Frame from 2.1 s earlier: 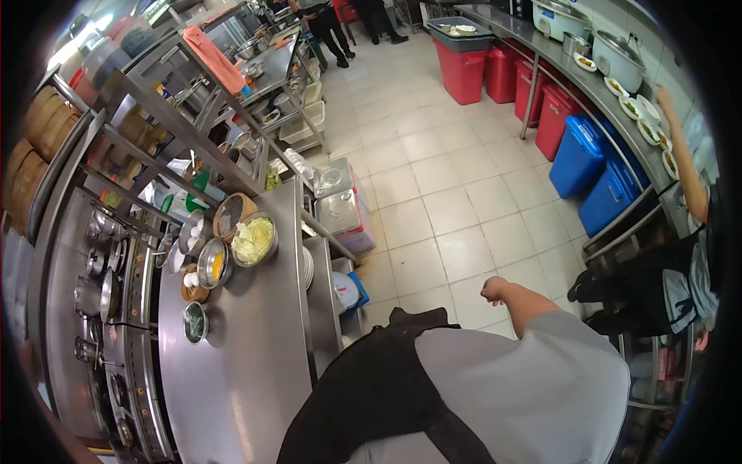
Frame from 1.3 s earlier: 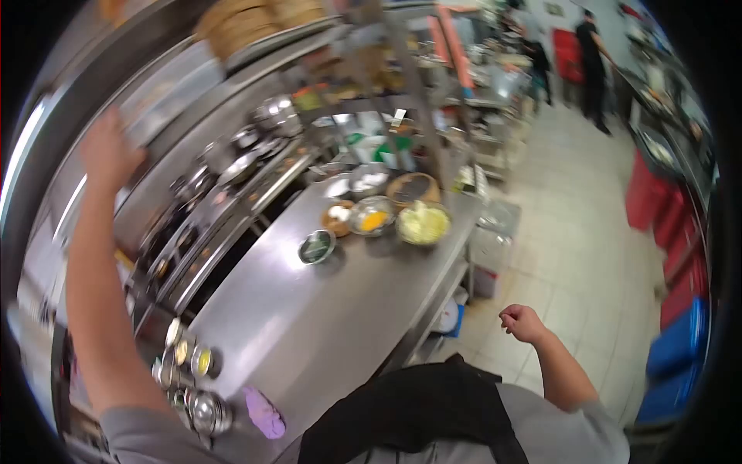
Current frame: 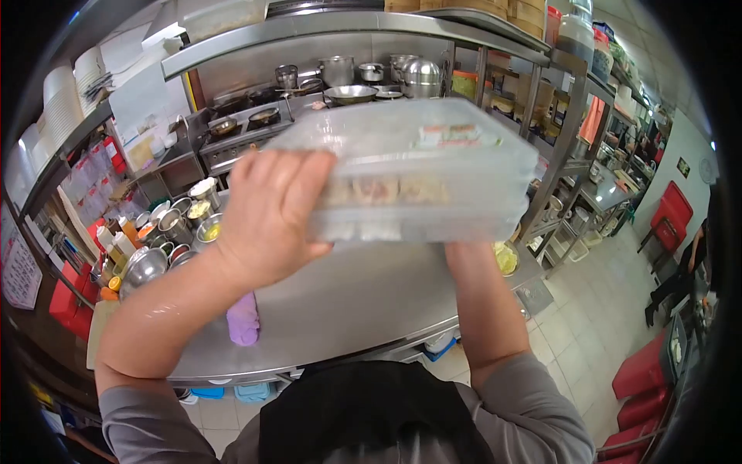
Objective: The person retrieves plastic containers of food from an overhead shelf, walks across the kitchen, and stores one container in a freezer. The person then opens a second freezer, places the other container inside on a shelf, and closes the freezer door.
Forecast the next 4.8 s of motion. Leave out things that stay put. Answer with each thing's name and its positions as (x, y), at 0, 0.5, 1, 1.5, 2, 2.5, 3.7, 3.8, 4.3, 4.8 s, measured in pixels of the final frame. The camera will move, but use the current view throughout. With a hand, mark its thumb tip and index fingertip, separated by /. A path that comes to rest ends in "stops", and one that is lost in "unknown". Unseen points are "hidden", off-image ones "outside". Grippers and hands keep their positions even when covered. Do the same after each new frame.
square clear dumpling container with green label: (394, 168) (385, 280) (372, 294) (385, 302) (390, 301) (386, 296) (395, 295) stops
rectangular clear dumpling container: (223, 14) (223, 14) (223, 14) (223, 14) (223, 14) (223, 14) hidden hidden (260, 137) (379, 281)
left hand: (312, 238)/(332, 160) (341, 328)/(346, 283) (346, 343)/(349, 309) (342, 293)/(332, 287) (353, 276)/(349, 280) (344, 258)/(332, 238) (183, 54)/(158, 22) (158, 71)/(125, 43) (185, 202)/(156, 176) (333, 298)/(325, 278)
right hand: (479, 156)/(450, 135) (446, 267)/(419, 258) (428, 312)/(418, 312) (437, 330)/(426, 332) (440, 328)/(424, 329) (437, 323)/(420, 320) (471, 416)/(463, 418) (473, 413)/(465, 415) (483, 398)/(475, 402) (484, 423)/(477, 426)

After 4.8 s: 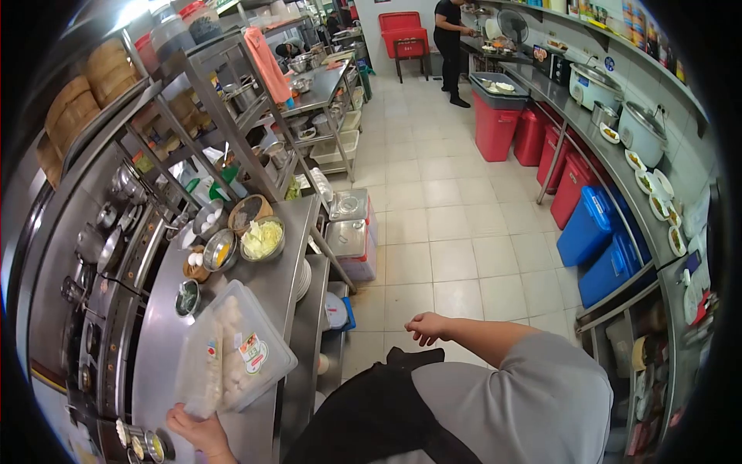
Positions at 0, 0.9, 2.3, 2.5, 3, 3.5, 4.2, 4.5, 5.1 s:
square clear dumpling container with green label: (243, 347) (243, 347) (247, 384) (249, 384) (262, 376) (281, 368) (327, 337) (405, 288) (491, 188)
rectangular clear dumpling container: (201, 364) (212, 361) (240, 379) (249, 375) (262, 381) (272, 379) (314, 348) (382, 303) (488, 190)
left hand: (201, 403)/(178, 401) (193, 387)/(184, 385) (222, 422)/(242, 426) (216, 412)/(234, 413) (212, 402)/(229, 399) (223, 392)/(240, 385) (246, 355)/(265, 345) (309, 304)/(330, 294) (441, 168)/(440, 181)
right hand: (406, 325)/(409, 329) (294, 336)/(302, 332) (272, 344)/(271, 351) (281, 353)/(275, 354) (285, 341)/(288, 346) (297, 342)/(293, 332) (363, 308)/(356, 292) (454, 258)/(435, 244) (532, 170)/(519, 172)

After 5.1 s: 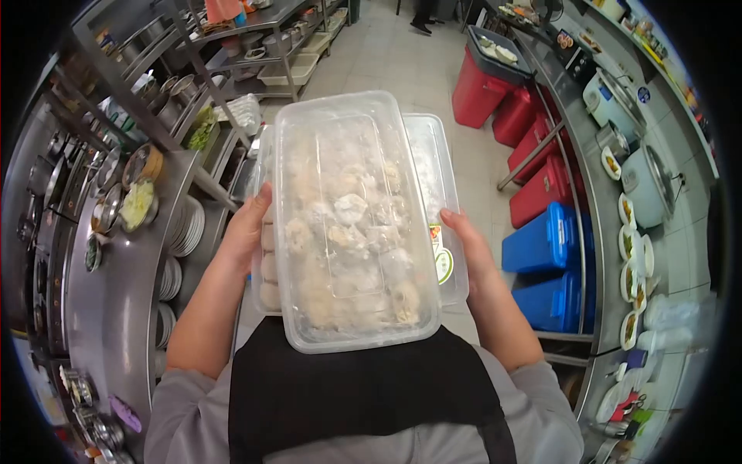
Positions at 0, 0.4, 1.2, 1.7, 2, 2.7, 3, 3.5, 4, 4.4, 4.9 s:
square clear dumpling container with green label: (362, 217) (404, 91) (429, 16) outside outside outside outside outside outside outside outside
rectangular clear dumpling container: (354, 220) (412, 94) (424, 15) outside outside outside outside outside outside outside outside
left hand: (265, 184)/(287, 187) (360, 51)/(366, 69) outside/(394, 10) outside outside outside outside outside outside outside outside
right hand: (444, 212)/(430, 198) (481, 108)/(464, 113) (462, 16)/(454, 19) outside outside outside outside outside outside outside outside

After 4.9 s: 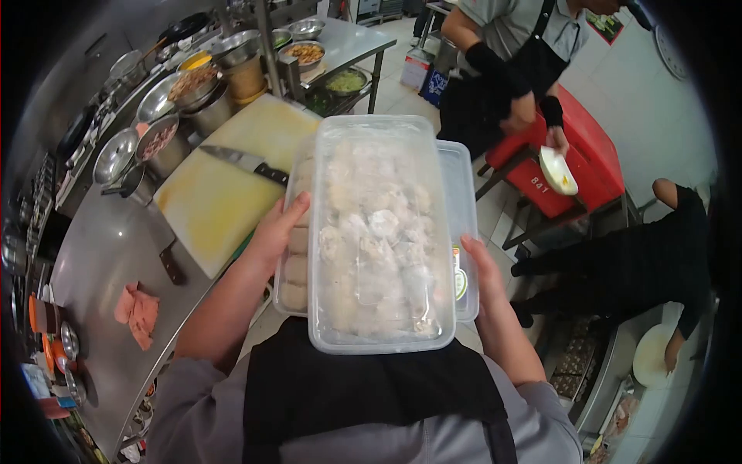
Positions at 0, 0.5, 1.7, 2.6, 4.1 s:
square clear dumpling container with green label: (378, 230) (404, 130) (454, 35) (428, 4) outside
rectangular clear dumpling container: (380, 233) (387, 135) (447, 32) (421, 3) outside
left hand: (306, 195)/(312, 195) (318, 117)/(319, 128) (420, 16)/(419, 27) outside outside
right hand: (465, 242)/(451, 228) (461, 127)/(445, 120) (476, 32)/(464, 35) (443, 4)/(437, 5) outside

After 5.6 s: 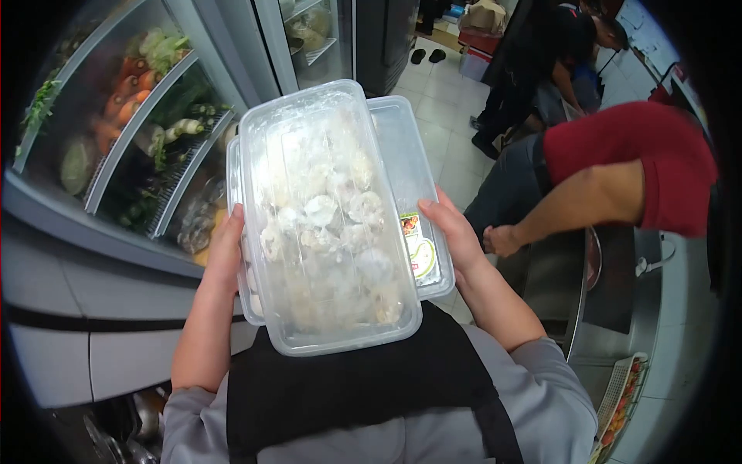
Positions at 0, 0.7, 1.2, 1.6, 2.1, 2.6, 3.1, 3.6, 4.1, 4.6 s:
square clear dumpling container with green label: (341, 209) (402, 69) (395, 44) (433, 27) (442, 27) (455, 33) (470, 43) (498, 69) (532, 88) (540, 89)
rectangular clear dumpling container: (328, 217) (379, 72) (374, 42) (418, 26) (431, 25) (449, 32) (471, 50) (502, 77) (542, 97) (544, 77)
left hand: (233, 203)/(258, 202) (317, 47)/(332, 64) (336, 21)/(348, 35) (389, 0)/(401, 15) (419, 0)/(427, 14) (452, 11)/(457, 27) (485, 36)/(486, 49) (511, 51)/(511, 59) (539, 68)/(536, 73) (536, 53)/(538, 61)
right hand: (423, 203)/(410, 181) (450, 66)/(445, 70) (422, 39)/(425, 50) (459, 32)/(466, 44) (461, 32)/(474, 45) (460, 35)/(472, 45) (464, 45)/(474, 62) (493, 99)/(493, 111) (548, 119)/(549, 130) (549, 100)/(557, 109)

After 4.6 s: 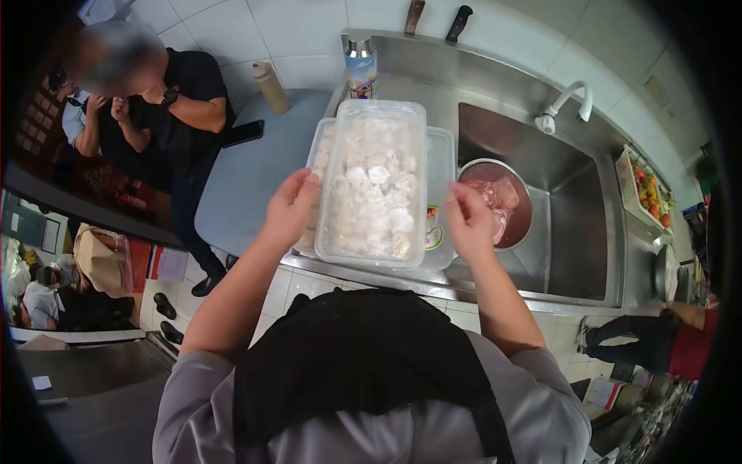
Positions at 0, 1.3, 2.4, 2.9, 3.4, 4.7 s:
rectangular clear dumpling container: (373, 182) (192, 324) (76, 324) (80, 304) (82, 296) (80, 267)
steel freezer door with paper note: (87, 369) (87, 369) (87, 369) (87, 369) (87, 369) (49, 353)
left hand: (317, 180)/(312, 174) (179, 358)/(174, 326) (84, 341)/(90, 333) (67, 349)/(65, 349) unknown
right hand: (446, 202)/(448, 189) (215, 344)/(221, 323) (76, 308)/(84, 314) (77, 286)/(83, 289) (76, 278)/(83, 280) (79, 243)/(83, 249)

